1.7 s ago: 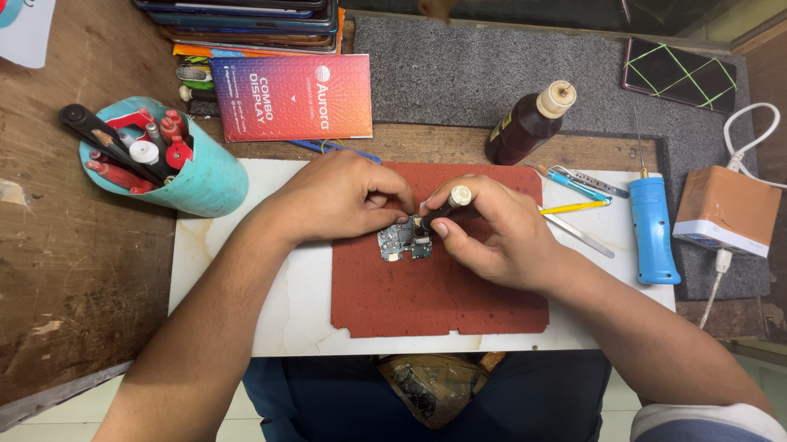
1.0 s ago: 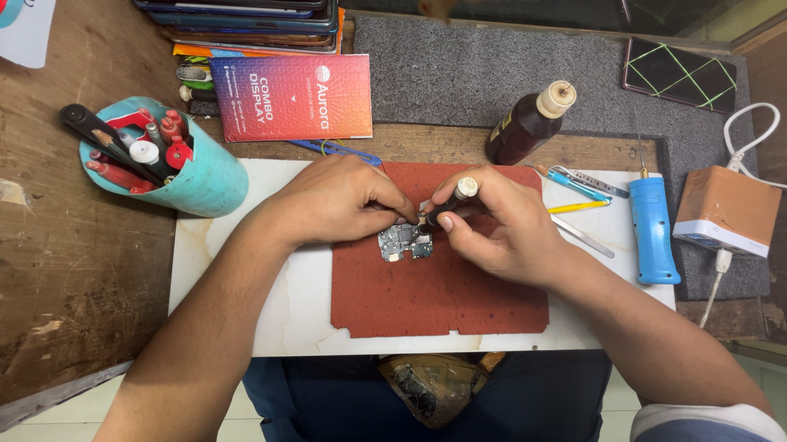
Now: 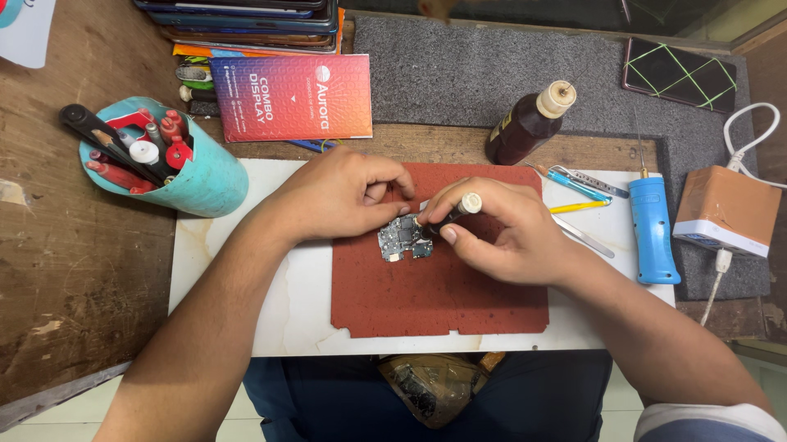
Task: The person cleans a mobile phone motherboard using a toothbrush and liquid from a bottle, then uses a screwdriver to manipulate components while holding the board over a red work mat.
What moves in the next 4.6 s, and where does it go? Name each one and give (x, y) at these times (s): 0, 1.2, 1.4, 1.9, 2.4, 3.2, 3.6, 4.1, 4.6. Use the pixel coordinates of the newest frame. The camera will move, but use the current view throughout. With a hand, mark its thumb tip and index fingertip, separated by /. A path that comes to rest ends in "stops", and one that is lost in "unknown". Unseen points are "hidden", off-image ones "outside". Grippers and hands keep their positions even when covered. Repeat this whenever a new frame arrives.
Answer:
black screwdriver with white cap: (454, 214) (454, 230) (451, 223) (458, 177) (456, 180) (443, 191) (443, 187) (450, 191) (458, 187)
left hand: (401, 214)/(404, 200) (399, 221)/(386, 204) (399, 222)/(385, 205) (400, 220)/(390, 203) (400, 221)/(390, 204) (401, 219)/(390, 202) (400, 220)/(391, 202) (403, 210)/(394, 199) (411, 214)/(421, 203)
right hand: (450, 227)/(441, 216) (440, 252)/(468, 226) (448, 242)/(448, 216) (456, 191)/(473, 117) (453, 192)/(469, 128) (444, 201)/(443, 145) (445, 201)/(440, 144) (453, 196)/(468, 140) (476, 197)/(495, 156)

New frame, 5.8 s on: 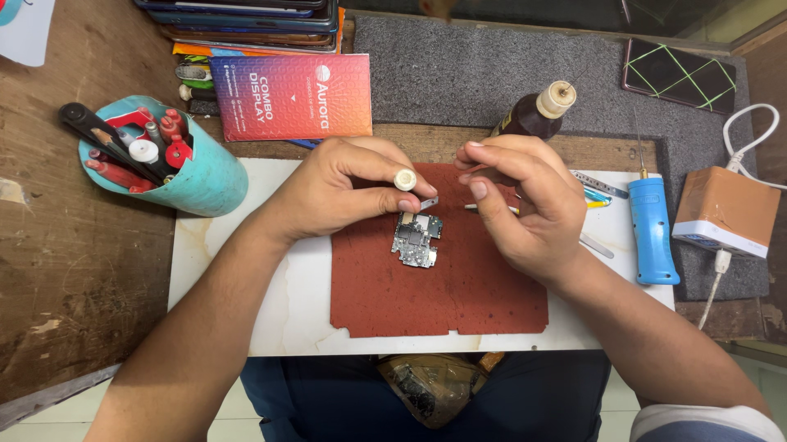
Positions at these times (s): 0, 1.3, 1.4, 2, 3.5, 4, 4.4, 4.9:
phone motherboard: (416, 239) (399, 225) stops
black screwdriver with white cap: (406, 190) (380, 214) (383, 214) (360, 224) (371, 205) (372, 205) (361, 206) (362, 207)
yellow and white toothbrush: (514, 210) (514, 210) (512, 211) (524, 214) (442, 265) (442, 253) (444, 249) (452, 245)
left hand: (413, 211)/(427, 193) (362, 244)/(384, 216) (365, 244)/(386, 216) (364, 238)/(366, 212) (374, 220)/(370, 196) (373, 220)/(368, 196) (368, 217)/(364, 191) (367, 219)/(363, 192)
right hand: (472, 178)/(472, 147) (501, 239)/(499, 222) (513, 237)/(516, 223) (516, 225)/(517, 203) (475, 301)/(446, 265) (474, 288)/(447, 257) (474, 285)/(445, 249) (488, 272)/(459, 247)

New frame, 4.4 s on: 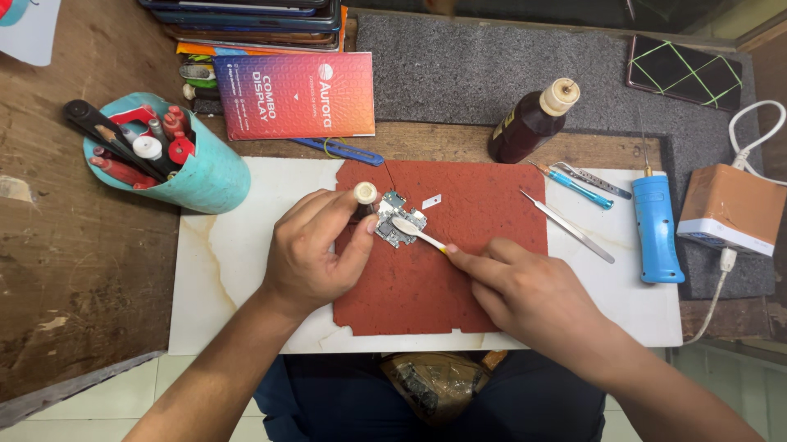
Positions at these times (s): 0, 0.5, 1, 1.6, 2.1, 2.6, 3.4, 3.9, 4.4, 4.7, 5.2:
phone motherboard: (398, 220) (398, 222) (396, 222) (397, 220) (396, 222) (396, 226) (396, 226) (396, 225) (385, 242) (388, 238) (391, 238)
yellow and white toothbrush: (446, 249) (455, 246) (461, 237) (440, 233) (469, 214) (441, 231) (437, 232) (437, 229) (436, 238) (436, 238) (427, 235)
right hand: (476, 285)/(448, 249) (490, 272)/(462, 248) (504, 245)/(468, 232) (479, 243)/(449, 233) (493, 220)/(470, 210) (472, 236)/(450, 225) (465, 243)/(441, 230) (468, 241)/(443, 228) (467, 249)/(444, 235) (465, 247)/(444, 235) (457, 246)/(438, 234)

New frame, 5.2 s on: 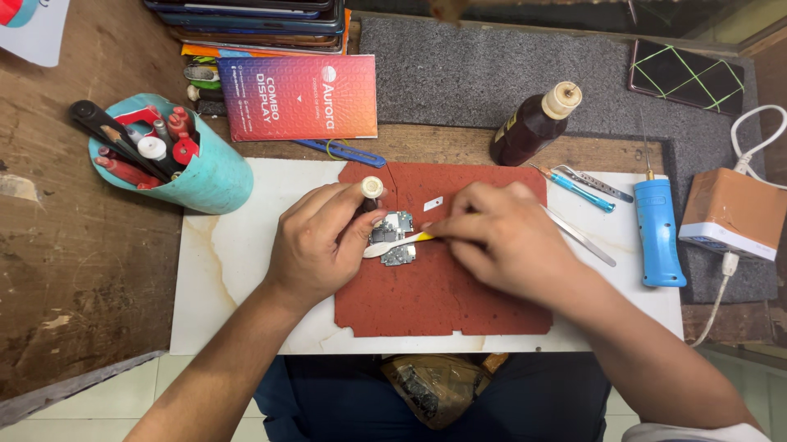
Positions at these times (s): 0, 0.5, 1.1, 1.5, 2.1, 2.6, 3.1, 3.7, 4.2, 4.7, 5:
yellow and white toothbrush: (429, 235) (452, 216) (434, 230) (444, 235) (432, 243) (447, 233) (454, 226) (441, 226) (461, 218) (442, 215) (447, 213)
right hand: (459, 245)/(440, 233) (475, 229)/(454, 216) (466, 240)/(449, 228) (472, 245)/(452, 233) (466, 252)/(443, 240) (476, 243)/(453, 232) (479, 234)/(457, 222) (471, 236)/(454, 225) (485, 229)/(466, 217) (475, 228)/(455, 213) (479, 225)/(461, 211)

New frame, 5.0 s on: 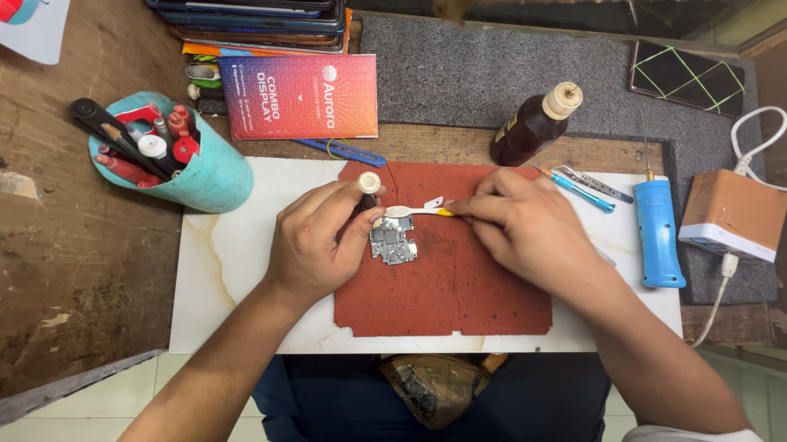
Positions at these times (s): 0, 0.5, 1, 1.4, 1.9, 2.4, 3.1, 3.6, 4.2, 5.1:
yellow and white toothbrush: (448, 212) (444, 221) (452, 227) (445, 233) (449, 235) (439, 235) (436, 238) (456, 236) (430, 238) (462, 240)
right hand: (479, 224)/(461, 210) (476, 230)/(458, 219) (477, 236)/(457, 225) (468, 241)/(453, 230) (467, 243)/(452, 231) (465, 245)/(447, 231) (462, 247)/(447, 236) (479, 245)/(464, 235) (463, 246)/(450, 237) (483, 246)/(467, 238)

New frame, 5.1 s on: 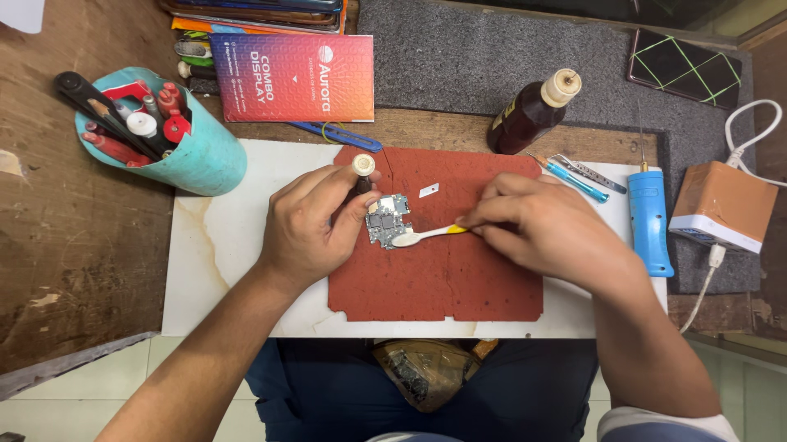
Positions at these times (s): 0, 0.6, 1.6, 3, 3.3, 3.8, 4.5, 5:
phone motherboard: (387, 221) (387, 222) (389, 217) (393, 226) (403, 201) (386, 185) (396, 214) (398, 212)
black screwdriver with white cap: (363, 182) (362, 183) (336, 179) (335, 206) (346, 198) (342, 185) hidden hidden
yellow and white toothbrush: (459, 228) (444, 224) (479, 180) (476, 159) (488, 177) (472, 195) (459, 229) (457, 198)
left hand: (373, 191)/(370, 173) (373, 193)/(368, 174) (353, 187)/(344, 161) (341, 205)/(343, 202) (353, 204)/(347, 206) (343, 198)/(354, 184) (356, 218)/(356, 195) (355, 217)/(363, 196)
right hand: (481, 235)/(465, 226) (472, 230)/(460, 220) (491, 189)/(482, 174) (488, 172)/(481, 163) (495, 187)/(496, 173) (479, 202)/(479, 186) (500, 234)/(491, 221) (501, 208)/(476, 196)

